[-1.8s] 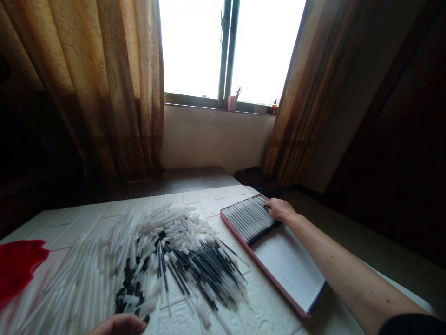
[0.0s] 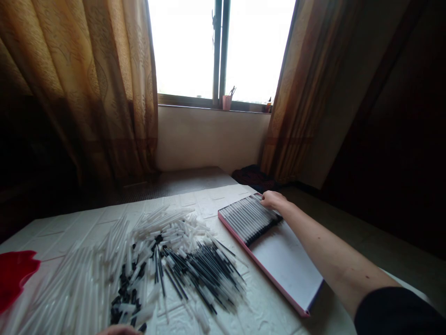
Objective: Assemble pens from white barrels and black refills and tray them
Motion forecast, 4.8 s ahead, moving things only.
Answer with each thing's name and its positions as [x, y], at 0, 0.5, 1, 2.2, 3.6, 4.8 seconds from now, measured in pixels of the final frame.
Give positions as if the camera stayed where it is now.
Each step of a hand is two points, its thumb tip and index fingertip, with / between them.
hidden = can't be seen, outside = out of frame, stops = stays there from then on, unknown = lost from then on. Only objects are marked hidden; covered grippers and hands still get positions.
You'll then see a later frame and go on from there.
bunch of white pen barrels: [155, 221] [155, 221] [155, 221] [155, 221] [149, 225] [154, 265]

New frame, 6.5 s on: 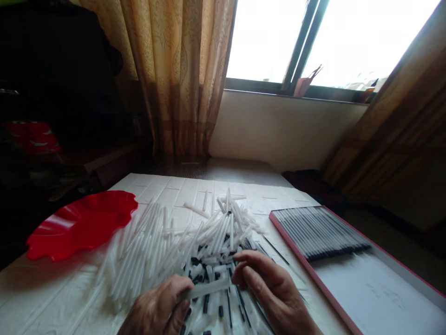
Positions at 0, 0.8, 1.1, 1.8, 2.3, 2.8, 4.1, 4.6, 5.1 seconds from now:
translucent white pen barrel: [199, 291] [196, 281] [195, 278] [196, 285] [198, 285] [198, 286] [197, 287] [201, 292] [195, 294]
black ink refill: hidden hidden hidden hidden hidden hidden [274, 246] [264, 266] [218, 263]
right hand: [244, 271]/[233, 263] [244, 275]/[239, 280] [241, 267]/[229, 263] [248, 300]/[250, 296] [250, 275]/[254, 285] [264, 274]/[262, 268] [253, 260]/[241, 267] [241, 275]/[224, 272] [233, 310]/[222, 269]

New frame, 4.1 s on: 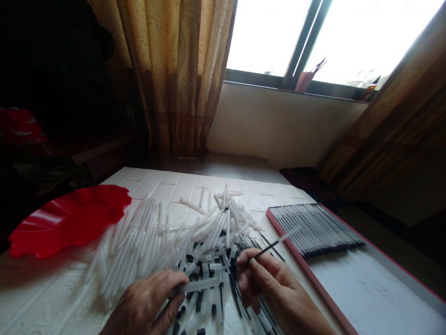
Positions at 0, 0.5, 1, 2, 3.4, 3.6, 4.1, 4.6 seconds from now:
translucent white pen barrel: [191, 287] [195, 291] [188, 294] [176, 275] [192, 296] [192, 296] [194, 297] [194, 300]
black ink refill: [272, 246] [262, 266] [214, 262] hidden hidden hidden hidden hidden
small black end plug: hidden hidden hidden [216, 309] [225, 287] [224, 287] [222, 290] [224, 295]
left hand: [180, 296]/[188, 285] [183, 298]/[191, 290] [179, 306]/[195, 300] [172, 280]/[183, 278] [182, 306]/[197, 300] [183, 306]/[196, 304] [184, 310]/[202, 293] [183, 312]/[201, 297]
right hand: [251, 260]/[238, 266] [238, 276]/[220, 271] [228, 312]/[217, 269] [223, 312]/[221, 315] [230, 292]/[224, 293] [230, 294]/[225, 292] [226, 293]/[222, 294] [226, 294]/[228, 303]

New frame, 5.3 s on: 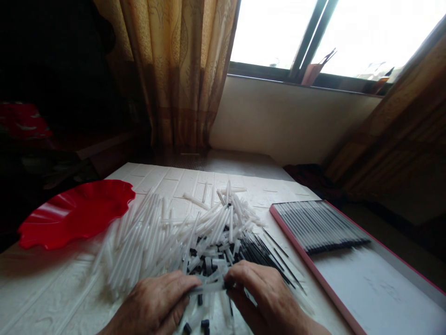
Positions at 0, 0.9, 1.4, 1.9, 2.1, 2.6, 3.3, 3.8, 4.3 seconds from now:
translucent white pen barrel: [197, 289] [197, 291] [198, 293] [196, 290] [196, 291] [197, 292] [197, 292] [198, 289] [175, 283]
small black end plug: [229, 284] [227, 285] [228, 290] [226, 286] [225, 284] [227, 287] [227, 288] [231, 287] [186, 332]
left hand: [188, 300]/[203, 287] [189, 302]/[203, 287] [186, 302]/[203, 289] [187, 304]/[202, 286] [187, 301]/[203, 287] [188, 302]/[203, 288] [187, 302]/[203, 290] [184, 293]/[200, 278] [171, 260]/[180, 266]
right hand: [234, 286]/[230, 292] [229, 294]/[225, 283] [230, 286]/[235, 305] [231, 289]/[225, 278] [231, 286]/[225, 289] [230, 288]/[229, 297] [229, 289]/[229, 298] [234, 280]/[239, 304] [211, 330]/[211, 320]

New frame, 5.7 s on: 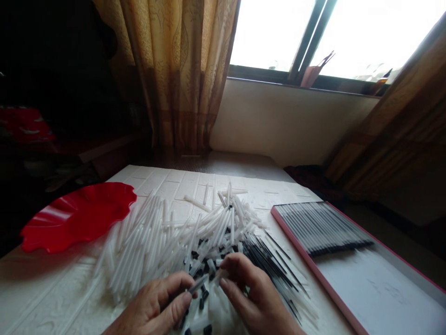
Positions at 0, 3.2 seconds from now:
translucent white pen barrel: [187, 294] [210, 284]
translucent pen cap: [218, 276] [241, 271]
right hand: [221, 281]/[219, 272] [236, 276]/[233, 277]

